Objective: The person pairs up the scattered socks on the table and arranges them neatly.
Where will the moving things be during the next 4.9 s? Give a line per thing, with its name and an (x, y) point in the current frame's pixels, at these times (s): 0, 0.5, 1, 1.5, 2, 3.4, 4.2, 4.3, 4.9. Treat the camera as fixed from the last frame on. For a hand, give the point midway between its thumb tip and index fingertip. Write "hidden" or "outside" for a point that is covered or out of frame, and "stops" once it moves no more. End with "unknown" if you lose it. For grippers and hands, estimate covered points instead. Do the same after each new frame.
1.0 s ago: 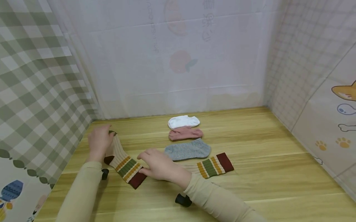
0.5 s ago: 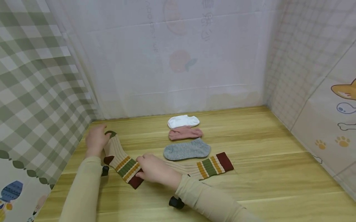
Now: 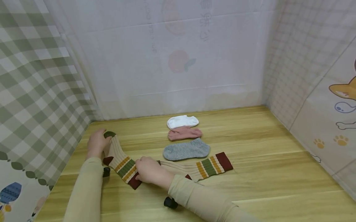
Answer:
beige striped crew sock: (119, 159) (119, 159) (119, 159) (120, 163) (122, 164) (141, 145) (163, 143) (166, 143) (183, 153)
left hand: (110, 134) (106, 136) (105, 137) (107, 139) (104, 142) (107, 132) (126, 132) (129, 132) (146, 143)
right hand: (140, 175) (141, 174) (140, 174) (140, 175) (144, 170) (171, 145) (194, 133) (196, 132) (212, 135)

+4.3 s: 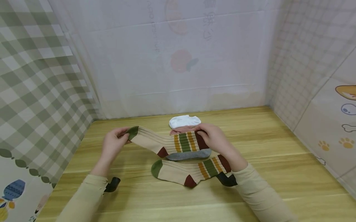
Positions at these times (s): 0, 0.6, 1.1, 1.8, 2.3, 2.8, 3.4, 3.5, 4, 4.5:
beige striped crew sock: (168, 143) (185, 154) (191, 163) (194, 170) stops
left hand: (131, 132) (149, 142) (156, 153) (159, 163) (159, 167) stops
right hand: (199, 132) (215, 136) (220, 143) (222, 151) (222, 153) (223, 155) (223, 156) (223, 156) (224, 157) (228, 156)

